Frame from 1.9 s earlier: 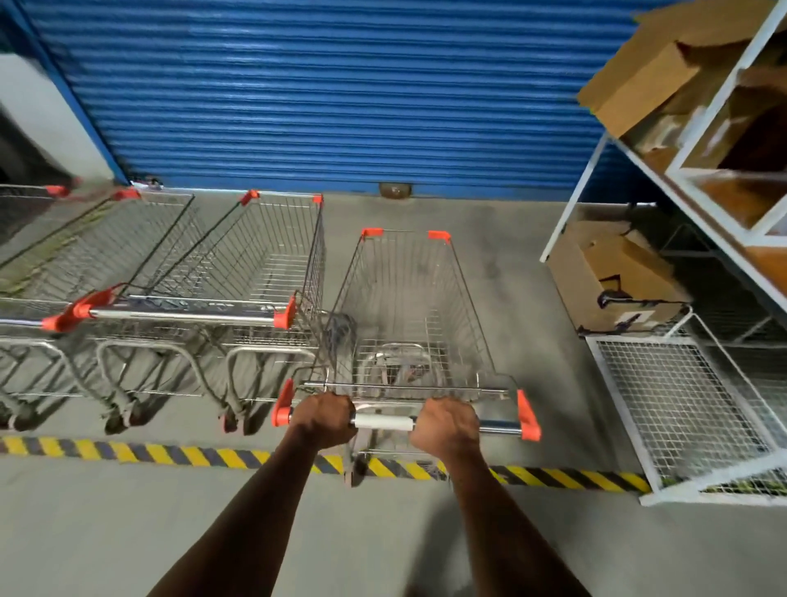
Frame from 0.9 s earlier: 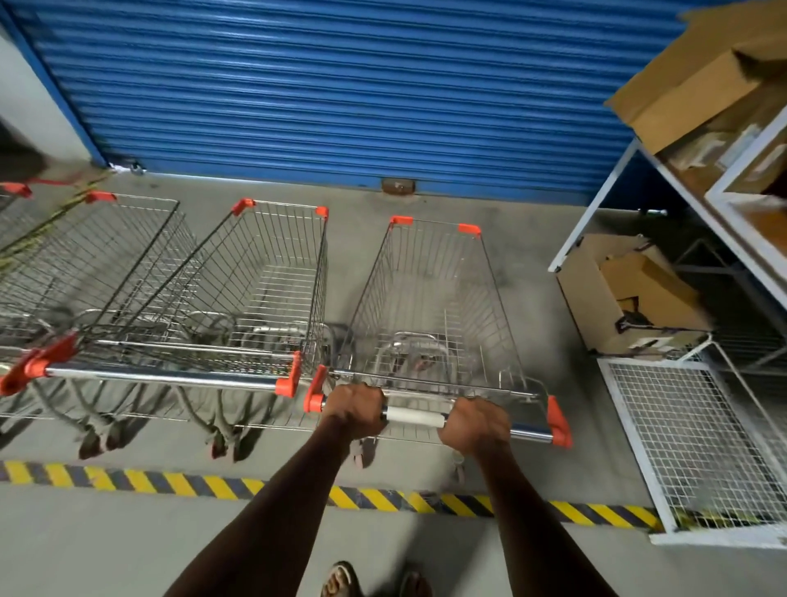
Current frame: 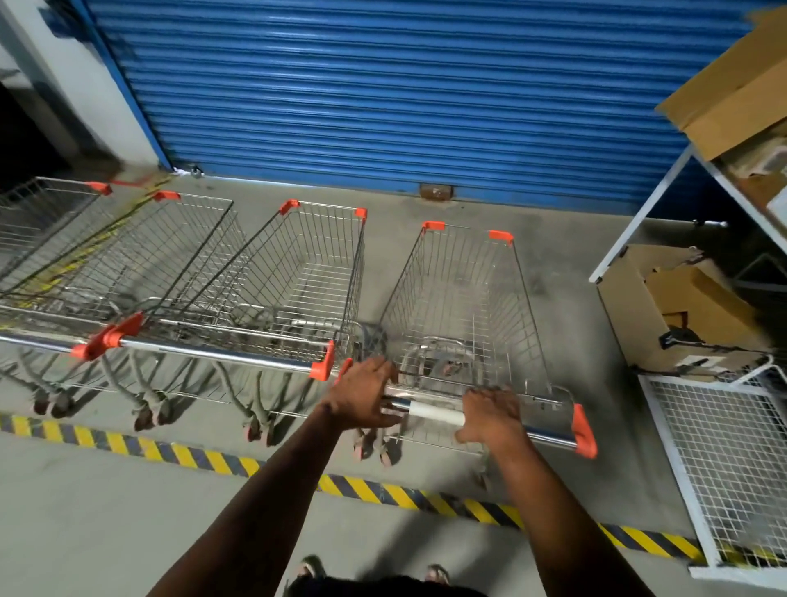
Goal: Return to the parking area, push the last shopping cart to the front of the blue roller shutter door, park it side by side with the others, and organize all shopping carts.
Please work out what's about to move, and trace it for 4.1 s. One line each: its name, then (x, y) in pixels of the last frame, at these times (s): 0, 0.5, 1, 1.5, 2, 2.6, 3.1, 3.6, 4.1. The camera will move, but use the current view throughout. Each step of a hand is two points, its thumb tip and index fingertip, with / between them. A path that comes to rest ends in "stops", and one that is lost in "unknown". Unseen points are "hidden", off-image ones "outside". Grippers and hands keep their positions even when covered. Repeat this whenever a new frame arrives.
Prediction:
wire shopping cart with orange corners: (461, 326) (495, 319) stops
wire shopping cart with orange corners: (283, 291) (280, 290) (300, 292) (305, 298) (304, 298) (307, 295) (318, 296) (344, 297) (344, 297)
left hand: (405, 418)/(396, 380) (287, 387)/(287, 346) (227, 373)/(240, 351) (219, 387)/(232, 368) (223, 383)/(233, 364) (225, 390)/(236, 356) (155, 391)/(166, 346) (4, 382)/(10, 332) (6, 364)/(21, 335)
right hand: (456, 434)/(467, 408) (281, 365)/(293, 340) (231, 366)/(266, 351) (230, 380)/(267, 373) (231, 377)/(269, 363) (231, 375)/(268, 361) (181, 348)/(217, 346) (23, 355)/(47, 338) (13, 343)/(45, 333)

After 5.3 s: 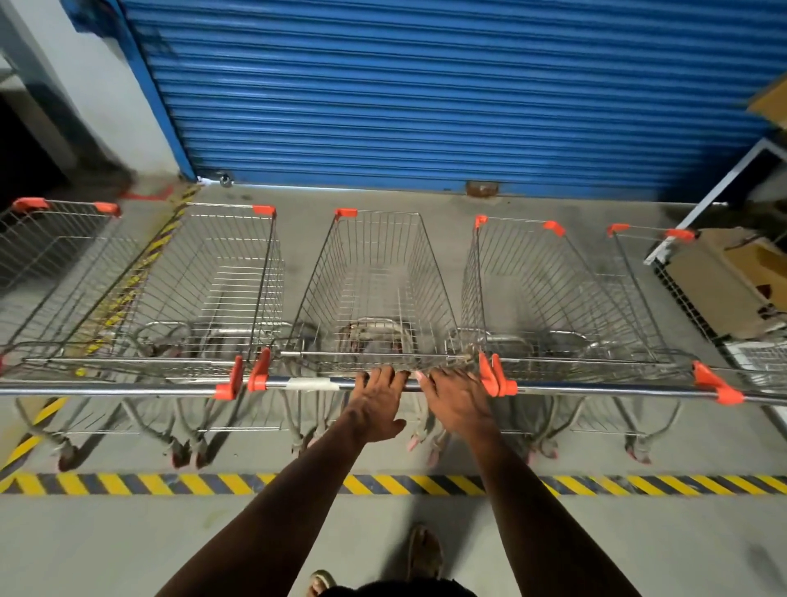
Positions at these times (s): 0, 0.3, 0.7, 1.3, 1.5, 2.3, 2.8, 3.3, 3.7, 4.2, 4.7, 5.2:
wire shopping cart with orange corners: (375, 302) (381, 300) (392, 302) (402, 301) stops
wire shopping cart with orange corners: (197, 298) (197, 298) (196, 297) (207, 301) (211, 298) (228, 298) (231, 300) (238, 300) stops
wire shopping cart with orange corners: (43, 283) (43, 283) (43, 283) (43, 283) (43, 283) (43, 283) (43, 283) (36, 301) (50, 303) (65, 301) stops
left hand: (406, 422)/(402, 374) (367, 416)/(360, 372) (274, 425)/(268, 381) (163, 415)/(160, 382) (117, 416)/(122, 387) (89, 387)/(106, 372) (81, 393)/(86, 364) outside outside outside outside outside
right hand: (419, 371)/(431, 379) (388, 368)/(405, 370) (269, 374)/(286, 366) (165, 380)/(174, 376) (119, 383)/(138, 378) (94, 367)/(143, 379) (104, 368)/(140, 376) outside outside outside outside outside

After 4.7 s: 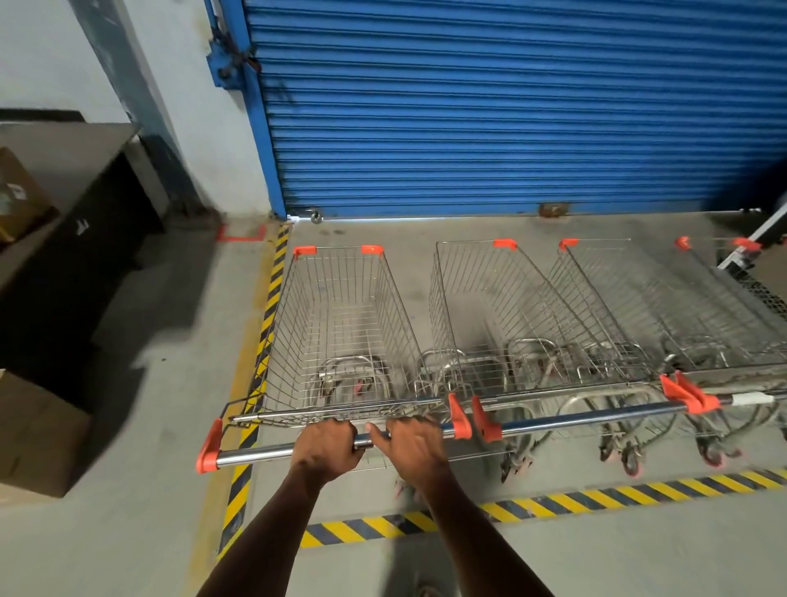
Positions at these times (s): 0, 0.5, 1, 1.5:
left hand: (362, 443)/(344, 437) (367, 445)/(349, 441) (374, 448)/(354, 443) (382, 459)/(364, 444)
right hand: (367, 425)/(395, 440) (375, 430)/(406, 453) (376, 430)/(409, 448) (382, 438)/(410, 457)

